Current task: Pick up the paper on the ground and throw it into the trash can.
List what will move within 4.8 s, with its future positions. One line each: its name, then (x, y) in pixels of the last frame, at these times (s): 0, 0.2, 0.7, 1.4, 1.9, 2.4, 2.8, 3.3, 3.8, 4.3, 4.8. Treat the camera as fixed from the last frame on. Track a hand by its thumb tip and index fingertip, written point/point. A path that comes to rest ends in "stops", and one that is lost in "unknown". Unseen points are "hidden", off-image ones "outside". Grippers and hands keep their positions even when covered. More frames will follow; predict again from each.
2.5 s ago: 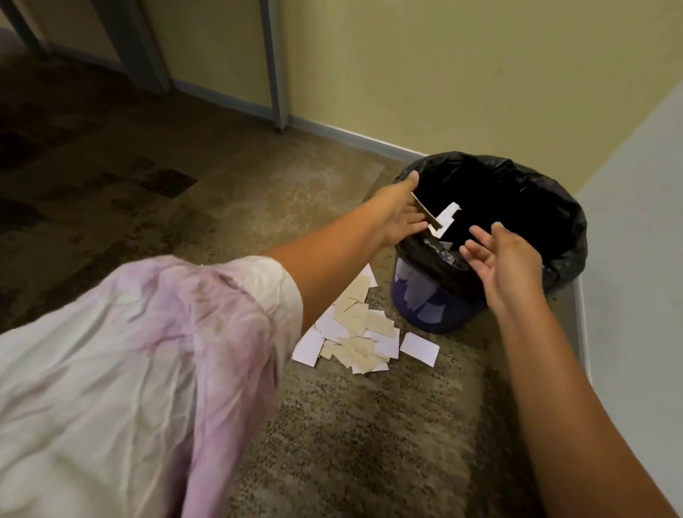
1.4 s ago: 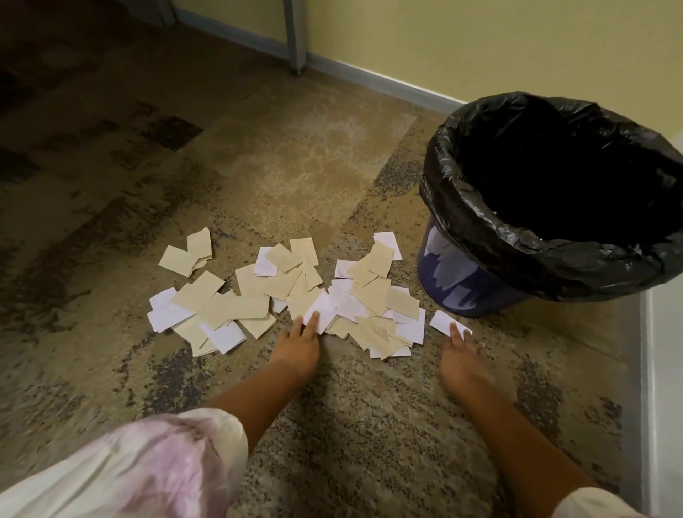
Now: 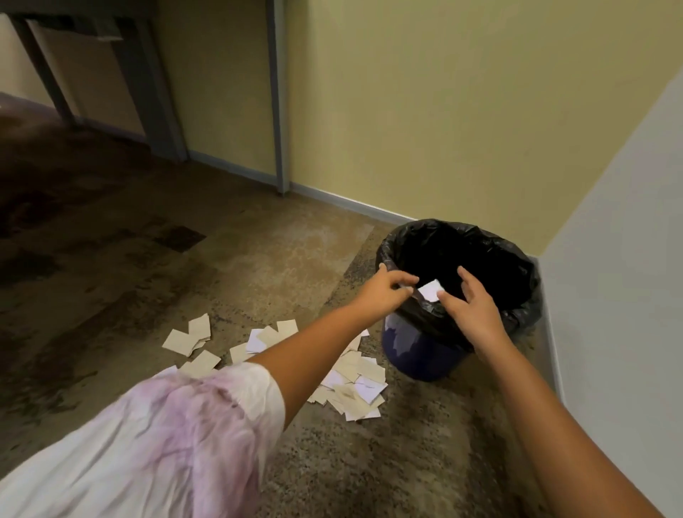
bunch of white paper scraps: hidden hidden hidden hidden hidden hidden hidden (187, 479) (192, 462) (188, 449) (282, 393)
beige paper scraps: hidden hidden hidden hidden hidden hidden hidden (337, 462) (332, 457) (331, 462) (363, 402)
left hand: (409, 290)/(417, 280) (326, 331)/(335, 324) (193, 399)/(190, 365) (213, 348)/(203, 329) (211, 348)/(198, 335) (222, 368)/(216, 350) (237, 444)/(238, 409) (199, 470)/(172, 459) (192, 469)/(187, 471) (177, 460)/(174, 465) (268, 402)/(265, 396)
right hand: (437, 289)/(458, 264) (403, 332)/(406, 309) (312, 489)/(324, 426) (305, 469)/(324, 422) (332, 336)/(359, 322) (285, 414)/(300, 380) (287, 462)/(295, 426) (313, 465)/(340, 446) (320, 469)/(343, 452) (323, 470)/(332, 469) (374, 403)/(377, 393)

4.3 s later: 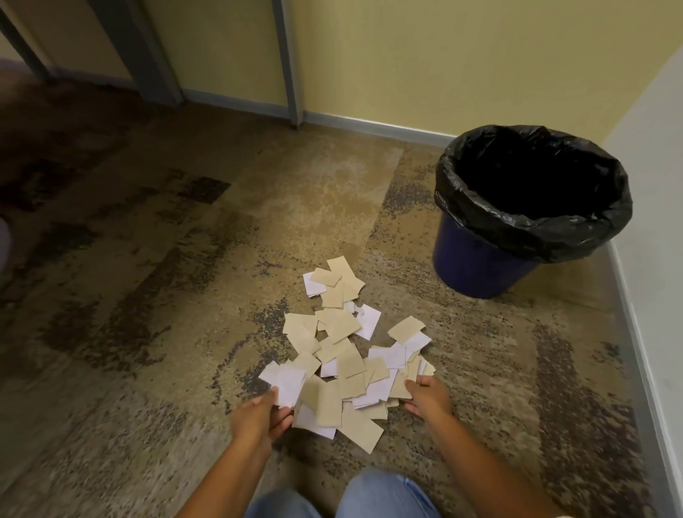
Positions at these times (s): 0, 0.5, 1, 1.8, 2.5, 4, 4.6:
bunch of white paper scraps: (284, 381) (371, 323) (522, 153) hidden hidden hidden hidden
beige paper scraps: (410, 378) (451, 322) (536, 168) hidden hidden hidden hidden
bunch of beige and white paper scraps: hidden hidden hidden (284, 379) (293, 372) (282, 340) (353, 274)
bunch of white and beige paper scraps: hidden hidden hidden (386, 383) (376, 366) (395, 350) (460, 284)
left hand: (278, 391)/(275, 395) (359, 332)/(355, 327) (516, 138)/(511, 147) (294, 373)/(254, 368) (307, 374)/(259, 370) (276, 337)/(249, 323) (339, 272)/(314, 266)
right hand: (405, 385)/(410, 384) (463, 321)/(464, 312) (562, 176)/(575, 172) (382, 388)/(398, 385) (375, 364)/(390, 375) (411, 348)/(416, 356) (481, 290)/(475, 284)

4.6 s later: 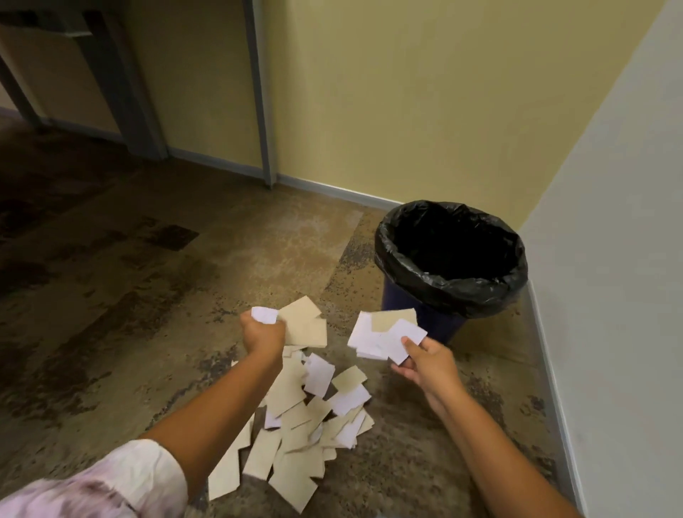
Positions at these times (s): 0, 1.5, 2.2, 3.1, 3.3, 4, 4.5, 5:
bunch of beige paper scraps: hidden (233, 437) (240, 440) (234, 437) (235, 427) (220, 396) (224, 402) (277, 366)
small stack of beige paper scraps: hidden (287, 498) (287, 498) (258, 508) (259, 512) (255, 515) (296, 486) (352, 381)
left hand: (280, 320)/(258, 314) (227, 436)/(204, 428) (248, 453)/(237, 465) (209, 435)/(213, 433) (211, 424)/(220, 428) (200, 399)/(203, 394) (196, 405)/(199, 396) (265, 377)/(267, 367)
right hand: (403, 340)/(401, 335) (333, 449)/(332, 457) (292, 466)/(303, 466) (256, 501)/(265, 480) (260, 497)/(275, 477) outside/(260, 474) (287, 488)/(307, 460) (356, 397)/(361, 384)

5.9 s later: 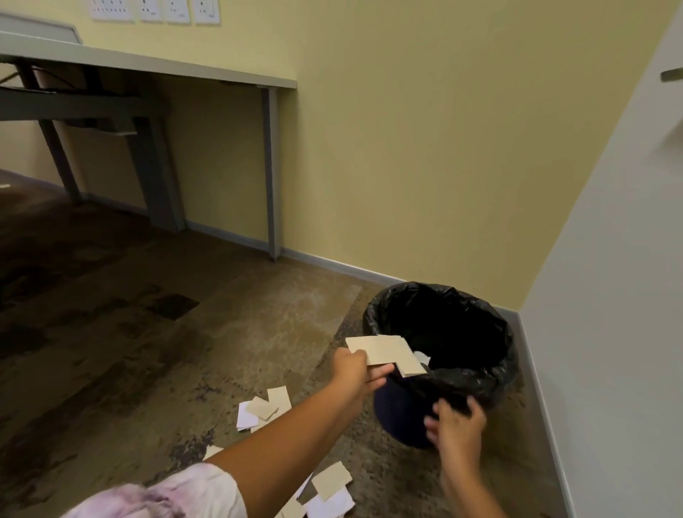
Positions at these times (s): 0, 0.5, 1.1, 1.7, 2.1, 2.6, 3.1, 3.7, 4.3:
bunch of beige paper scraps: hidden hidden outside outside outside outside outside outside (378, 320)
bunch of white and beige paper scraps: hidden hidden outside outside outside outside (294, 510) (411, 332) hidden
left hand: (361, 358)/(366, 349) (330, 353)/(335, 356) outside outside outside outside outside (232, 517)/(232, 504) (363, 323)/(360, 307)
right hand: (439, 401)/(469, 399) (380, 494)/(396, 481) outside/(338, 517) outside outside outside (298, 513)/(304, 505) (425, 335)/(429, 339) (344, 485)/(333, 486)

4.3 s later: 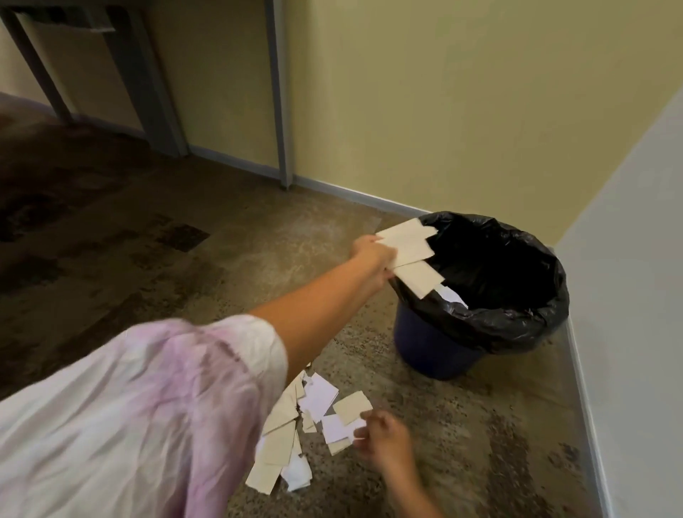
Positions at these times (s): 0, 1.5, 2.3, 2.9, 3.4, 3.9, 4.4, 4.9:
beige and white paper scraps: hidden (231, 450) (226, 432) (261, 401) (364, 295) (452, 283) hidden hidden
white and beige paper scraps: (348, 418) (340, 426) (356, 396) (465, 259) hidden hidden hidden hidden
bunch of beige and white paper scraps: (273, 457) (273, 457) (273, 457) (273, 457) (273, 457) (273, 457) (273, 457) (292, 464)
left hand: (393, 258)/(388, 240) (249, 440)/(203, 457) (232, 428)/(219, 432) (276, 397)/(264, 392) (366, 292)/(348, 285) (443, 246)/(424, 258) (301, 359)/(301, 370) (296, 470)/(258, 471)
right hand: (368, 418)/(357, 420) (338, 420)/(363, 409) (357, 393)/(373, 383) (495, 250)/(479, 265) (355, 457)/(365, 428) (370, 500)/(364, 455) outside/(366, 454) outside/(368, 449)

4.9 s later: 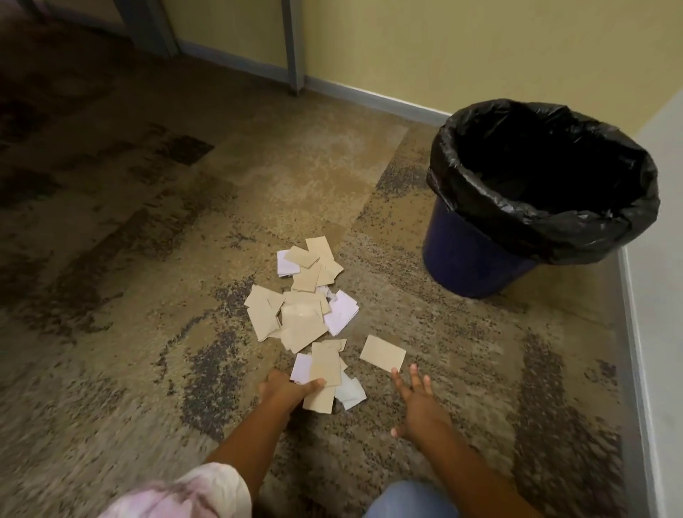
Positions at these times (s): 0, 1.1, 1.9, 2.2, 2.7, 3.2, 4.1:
beige paper card: (382, 354) (382, 354) (373, 350) (354, 366) (336, 356) (327, 354) (522, 177)
bunch of beige and white paper scraps: (320, 374) (322, 373) (329, 372) (328, 370) (314, 367) (318, 379) (321, 350)
left hand: (325, 379)/(286, 380) (304, 378)/(303, 372) (309, 373)/(307, 373) (305, 372)/(304, 370) (297, 370)/(301, 370) (302, 376)/(308, 372) (307, 346)/(315, 344)
right hand: (392, 427)/(397, 362) (397, 426)/(395, 355) (383, 367)/(388, 331) (359, 381)/(369, 372) (333, 372)/(333, 366) (323, 359)/(327, 350) (573, 149)/(540, 167)

